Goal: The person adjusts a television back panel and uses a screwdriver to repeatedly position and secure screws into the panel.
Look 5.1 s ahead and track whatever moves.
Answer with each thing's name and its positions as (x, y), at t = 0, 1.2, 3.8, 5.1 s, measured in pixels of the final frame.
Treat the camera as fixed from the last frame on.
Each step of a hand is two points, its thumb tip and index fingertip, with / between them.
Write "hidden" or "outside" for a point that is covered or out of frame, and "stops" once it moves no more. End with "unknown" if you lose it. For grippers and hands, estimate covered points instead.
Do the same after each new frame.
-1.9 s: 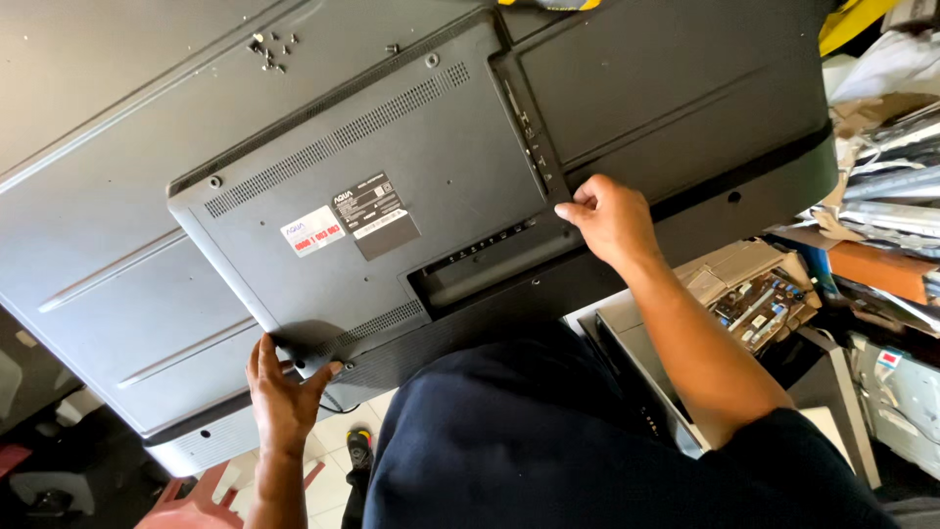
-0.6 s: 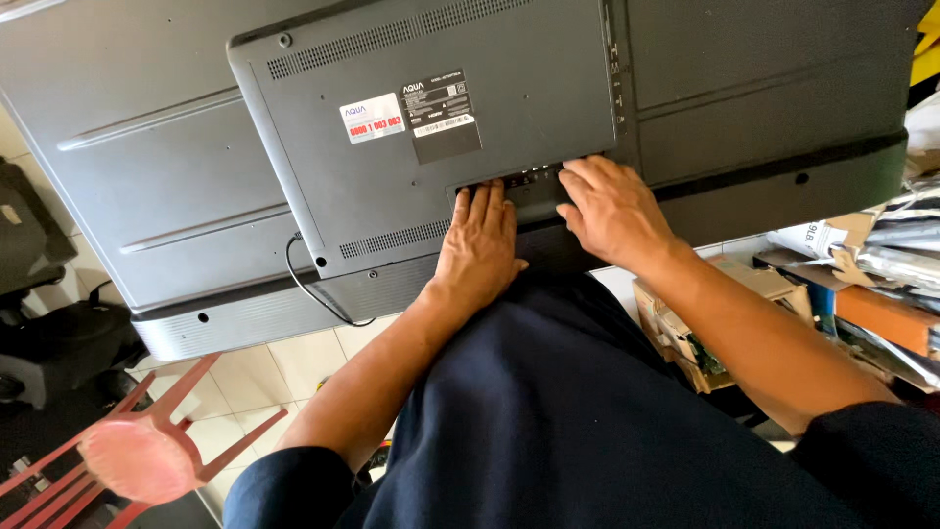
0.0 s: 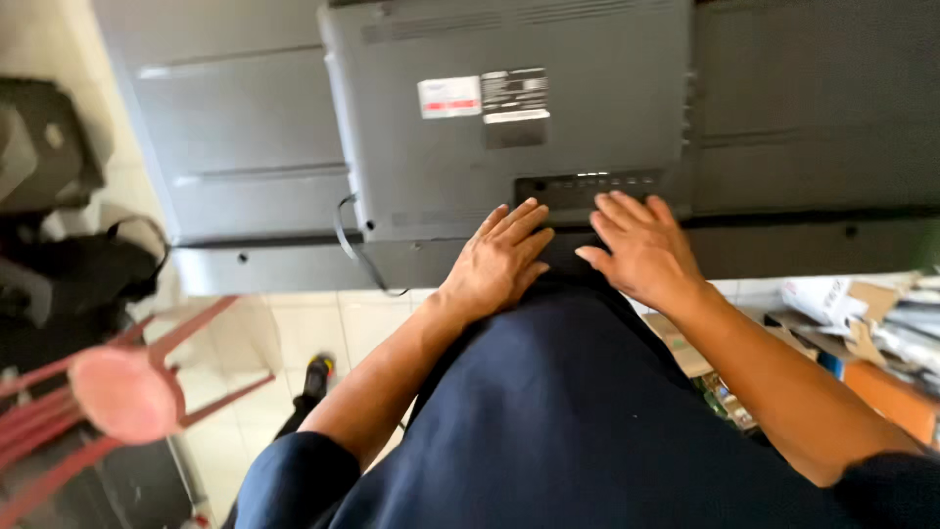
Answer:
black plastic TV back cover: (507, 118) (409, 121) (369, 79) (507, 89)
left hand: (546, 269)/(551, 233) (285, 272)/(303, 260) (242, 239)/(259, 243) outside
right hand: (582, 251)/(595, 214) (334, 147)/(313, 79) (326, 24)/outside (640, 171)/(677, 153)

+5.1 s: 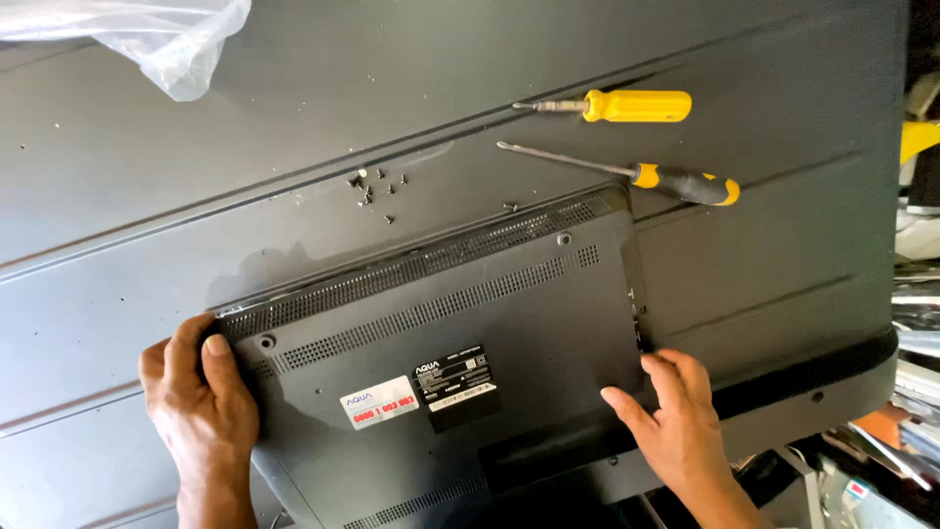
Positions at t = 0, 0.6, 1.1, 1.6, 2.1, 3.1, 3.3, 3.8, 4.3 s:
black plastic TV back cover: (448, 375) (453, 371) (445, 373) (455, 371) (467, 377) (452, 388) stops
left hand: (213, 341)/(208, 316) (232, 316)/(239, 307) (226, 321)/(223, 304) (235, 351)/(183, 336) (236, 344)/(203, 327) (240, 344)/(210, 327) (240, 341)/(211, 328) stops
right hand: (612, 396)/(642, 359) (634, 379)/(660, 363) (641, 363)/(652, 355) unknown

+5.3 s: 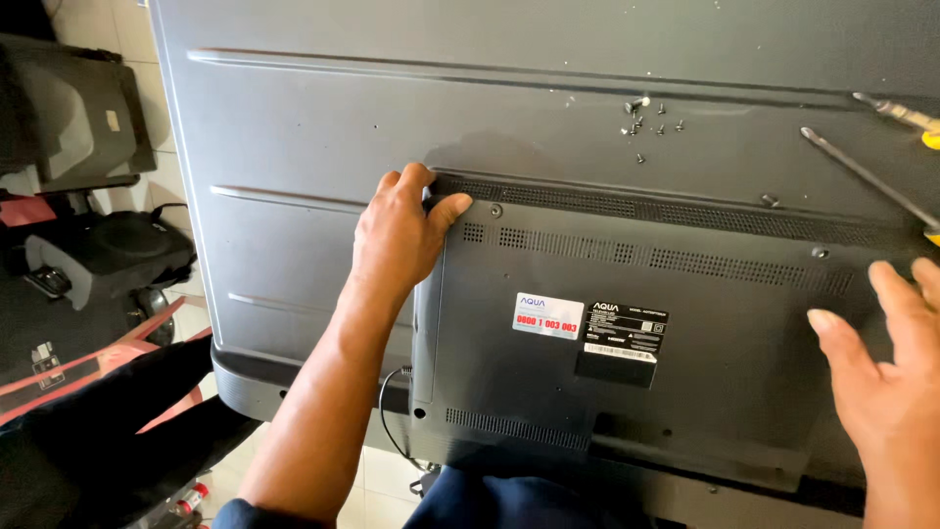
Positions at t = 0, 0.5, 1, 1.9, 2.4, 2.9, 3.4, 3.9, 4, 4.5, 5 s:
black plastic TV back cover: (632, 338) (634, 329) (640, 326) (695, 357) (672, 373) (619, 328) (577, 319) (524, 339) (521, 332) (453, 362) (450, 351)
black power cord: (386, 419) (386, 419) (386, 419) (386, 419) (386, 419) (386, 419) (386, 419) (386, 419) (386, 419) (370, 379) (376, 395)
left hand: (463, 195)/(428, 188) (474, 195)/(465, 180) (683, 272)/(686, 218) (854, 388)/(869, 334) (683, 384)/(707, 331) (293, 372)/(239, 379) (266, 392)/(300, 366) (282, 392)/(313, 370) (278, 396)/(306, 369) (357, 425)/(355, 421) (319, 398)/(323, 398)
right hand: (818, 318)/(867, 278) (816, 287)/(893, 246) (814, 291)/(894, 243) (793, 446)/(803, 421) (815, 396)/(865, 363) (687, 265)/(711, 227) (485, 220)/(506, 180) (414, 281)/(423, 180) (412, 283)/(415, 183) (397, 417)/(387, 334) (412, 418)/(376, 348)

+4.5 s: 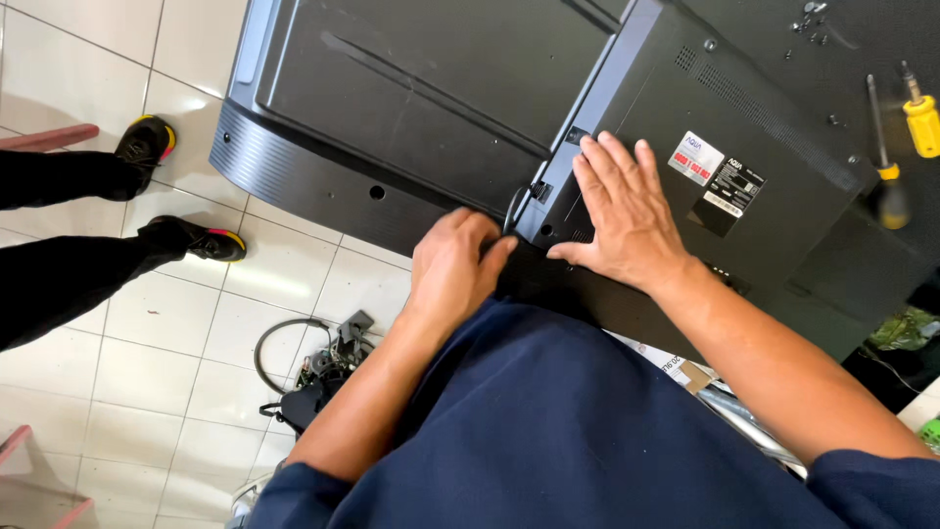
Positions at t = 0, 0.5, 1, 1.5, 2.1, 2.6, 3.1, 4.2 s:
black plastic TV back cover: (705, 176) (697, 168) (700, 168) (687, 176) (708, 221) (716, 200) (756, 203) (728, 177)
left hand: (514, 249)/(494, 251) (413, 230)/(379, 242) (445, 239)/(423, 218) (488, 254)/(455, 237) (498, 262)/(475, 249) (500, 249)/(472, 243) (581, 300)/(563, 231) (378, 184)/(394, 191)
right hand: (546, 251)/(575, 155) (542, 261)/(547, 171) (632, 99)/(656, 42) (543, 253)/(541, 216) (562, 261)/(563, 242) (594, 252)/(564, 229) (695, 287)/(695, 278) (660, 263)/(667, 282)

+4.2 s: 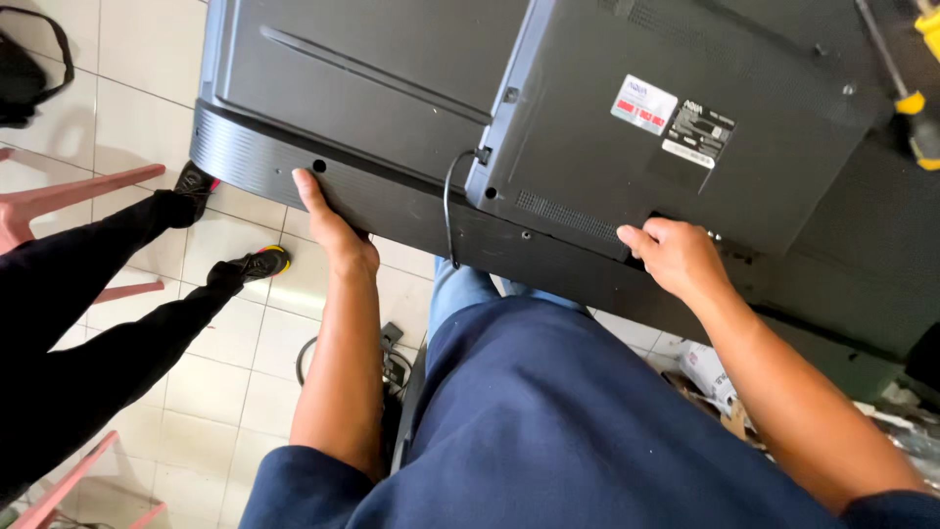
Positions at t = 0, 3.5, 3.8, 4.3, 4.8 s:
black plastic TV back cover: (676, 125) (921, 107) outside (828, 162) (688, 205)
left hand: (295, 155)/(334, 170) (593, 271)/(581, 261) (625, 261)/(615, 255) (658, 265)/(641, 266) (637, 279)/(607, 266)
right hand: (628, 231)/(641, 252) (824, 204)/(876, 166) (865, 194)/(872, 158) (797, 299)/(810, 258) (748, 285)/(758, 288)

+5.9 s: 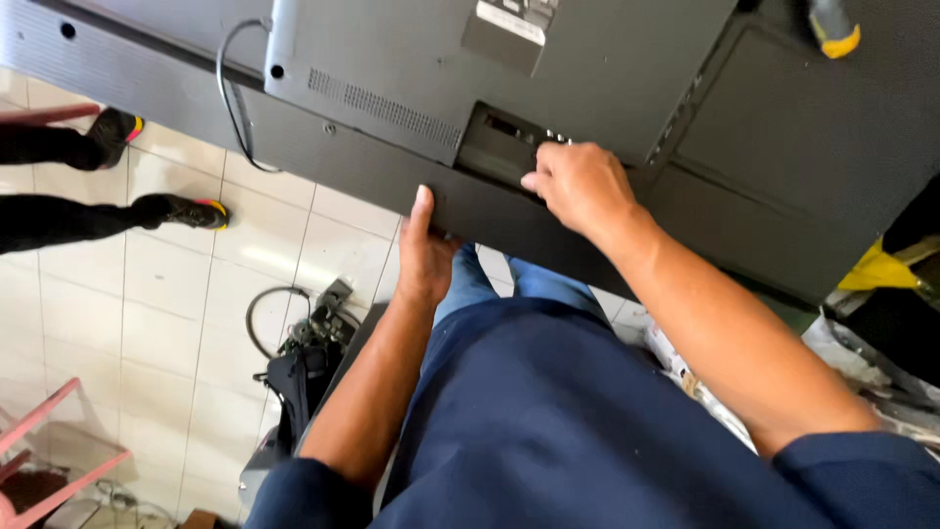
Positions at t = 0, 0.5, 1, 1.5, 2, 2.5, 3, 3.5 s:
black plastic TV back cover: (492, 73) (477, 34) (478, 32) outside (428, 4) (513, 26) stops
black power cord: (225, 100) (225, 100) (225, 100) (240, 100) (208, 87) stops
black and yellow screwdriver: (830, 22) (830, 22) (830, 22) (830, 22) (830, 22) (830, 22) (830, 22) outside
left hand: (427, 189)/(438, 186) (309, 161)/(335, 163) (300, 143)/(315, 145) (263, 146)/(289, 142) (197, 116)/(217, 112) (240, 141)/(240, 142) outside outside
right hand: (532, 182)/(549, 184) (452, 211)/(449, 147) (455, 141)/(473, 170) (314, 88)/(302, 64) (266, 101)/(245, 50) (445, 118)/(452, 75) (770, 138)/(797, 108) (811, 50)/(851, 4)

